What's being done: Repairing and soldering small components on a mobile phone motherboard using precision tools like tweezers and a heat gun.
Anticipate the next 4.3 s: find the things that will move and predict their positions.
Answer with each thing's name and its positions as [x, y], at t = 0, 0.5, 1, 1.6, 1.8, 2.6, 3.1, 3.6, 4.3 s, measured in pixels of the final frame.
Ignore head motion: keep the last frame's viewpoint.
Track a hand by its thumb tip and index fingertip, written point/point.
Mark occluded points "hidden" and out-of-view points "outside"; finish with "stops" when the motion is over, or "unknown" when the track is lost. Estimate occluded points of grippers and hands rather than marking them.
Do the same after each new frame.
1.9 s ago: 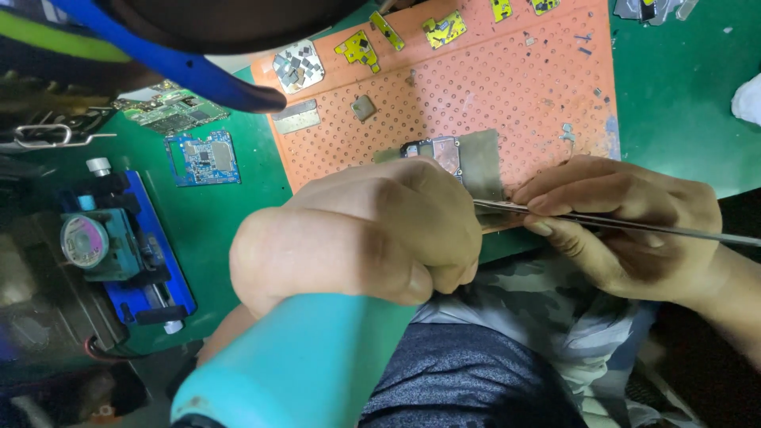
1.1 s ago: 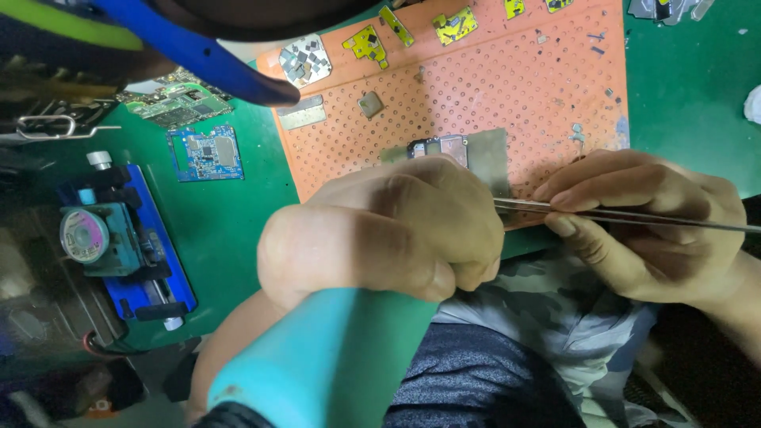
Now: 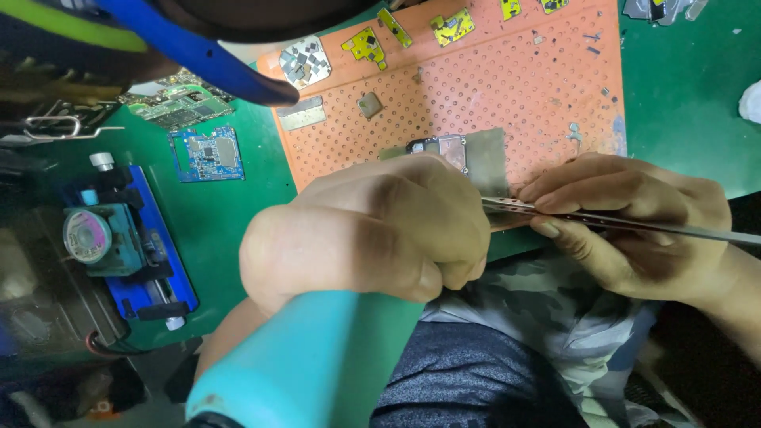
teal hot air gun: [315, 354] [314, 352] [314, 354] [313, 352] [313, 353] [352, 349] [318, 347] [314, 351] [309, 373]
silver metal tweezers: [604, 221] [600, 219] [597, 219] [597, 218] [596, 217] [605, 218] [599, 218] [598, 219] [625, 208]
left hand: [391, 289]/[431, 290] [379, 293]/[434, 293] [383, 295]/[435, 299] [378, 295]/[434, 300] [374, 294]/[436, 300] [387, 290]/[457, 295] [389, 288]/[425, 296] [384, 285]/[427, 295] unknown
right hand: [539, 229]/[546, 209] [538, 228]/[544, 208] [540, 228]/[546, 209] [539, 226]/[546, 209] [536, 228]/[546, 209] [542, 225]/[553, 208] [540, 226]/[546, 211] [541, 225]/[548, 208] [564, 209]/[571, 190]

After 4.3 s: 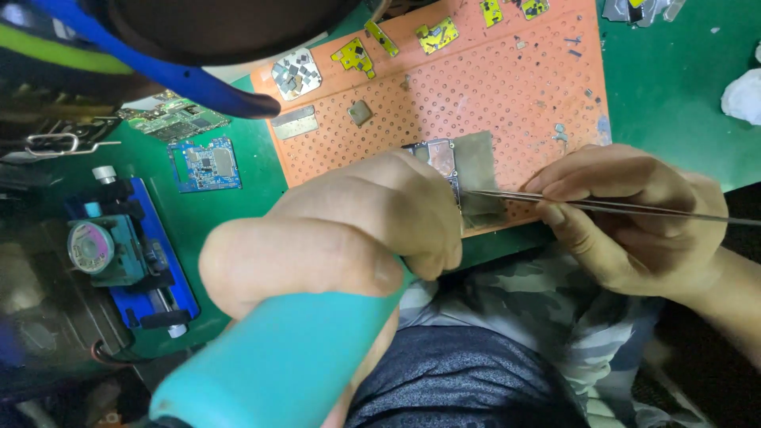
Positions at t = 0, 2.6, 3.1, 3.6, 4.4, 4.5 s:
silver metal tweezers: [606, 206] outside outside stops
small black cooling fan: hidden [99, 89] [99, 89] [99, 89] [128, 191] [238, 220]
right hand: [552, 209]/[559, 189] [701, 14]/outside [716, 52]/[727, 23] [710, 53]/[717, 27] [575, 215]/[592, 191] [562, 238]/[575, 210]

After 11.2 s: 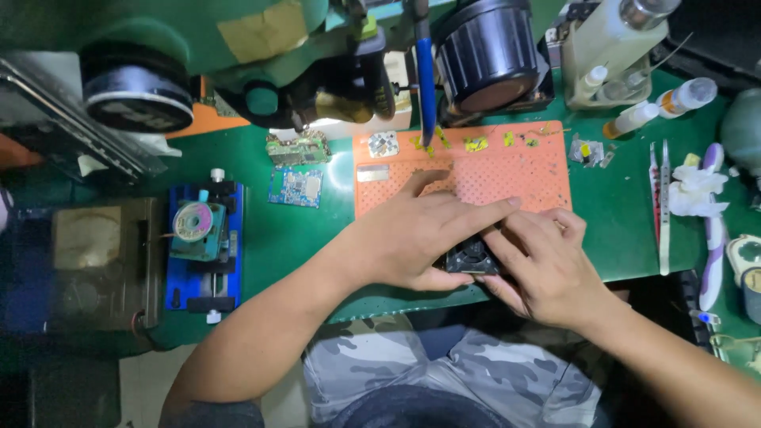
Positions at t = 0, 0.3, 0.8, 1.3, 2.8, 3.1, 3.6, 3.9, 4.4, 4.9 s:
left hand: [475, 281]/[508, 208] [470, 280]/[512, 205] [472, 277]/[503, 227] [474, 277]/[503, 229] [471, 279]/[513, 228] [474, 277]/[502, 229] [472, 277]/[503, 229] [472, 277]/[515, 228] [473, 278]/[511, 218] [475, 279]/[516, 215]

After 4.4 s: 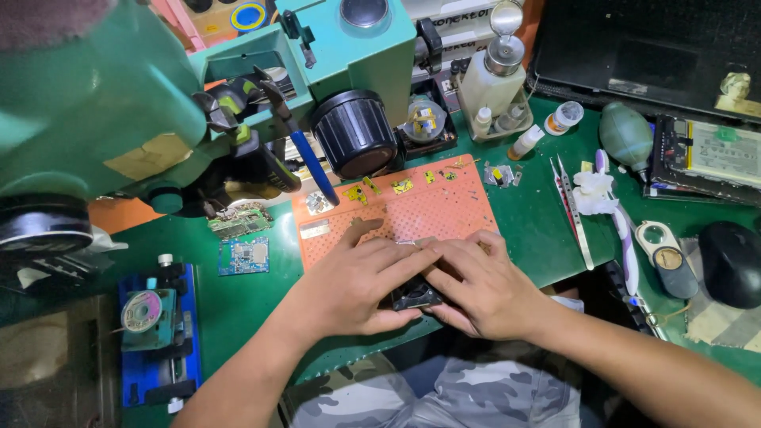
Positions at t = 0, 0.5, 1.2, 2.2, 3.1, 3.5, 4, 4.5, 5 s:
phone motherboard with metal shields: hidden hidden hidden [393, 262] [402, 286] [406, 286] [402, 288] [400, 291] [399, 285]
small black cooling fan: [415, 290] [414, 290] [420, 280] [449, 282] [437, 284] [437, 280] [438, 278] [441, 276] [434, 277]
left hand: [420, 309]/[436, 249] [421, 310]/[438, 245] [424, 329]/[422, 223] [390, 289]/[385, 243] [399, 324]/[395, 284] [404, 333]/[397, 277] [405, 324]/[410, 269] [404, 319]/[409, 273] [397, 314]/[407, 268]
right hand: [425, 304]/[419, 266] [429, 305]/[425, 272] [430, 305]/[429, 250] [443, 299]/[452, 248] [432, 313]/[446, 253] [429, 310]/[441, 248] stops

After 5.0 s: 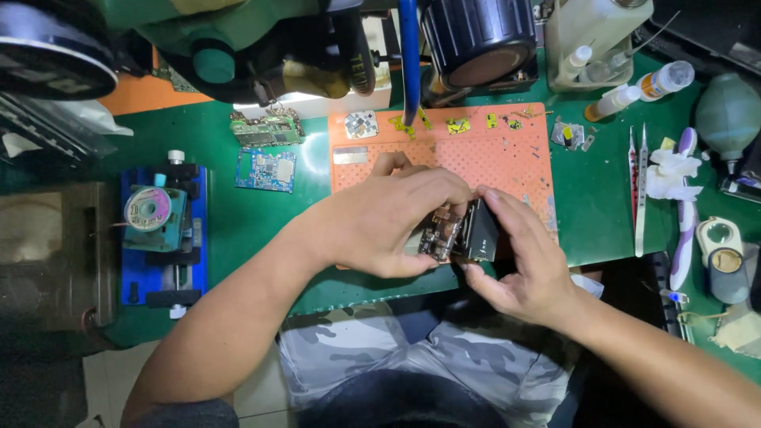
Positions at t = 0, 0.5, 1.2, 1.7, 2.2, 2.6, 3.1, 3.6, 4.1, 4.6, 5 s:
left hand: [432, 263]/[456, 216] [439, 276]/[462, 206] [438, 274]/[465, 202] [439, 274]/[476, 191] stops
right hand: [466, 261]/[492, 200] [460, 262]/[491, 199] [462, 264]/[513, 209] [457, 263]/[481, 214] [461, 267]/[485, 222] [464, 264]/[478, 223] [464, 265]/[476, 221] [462, 266]/[487, 219] [463, 267]/[477, 220] [465, 267]/[506, 224] [462, 266]/[476, 222]

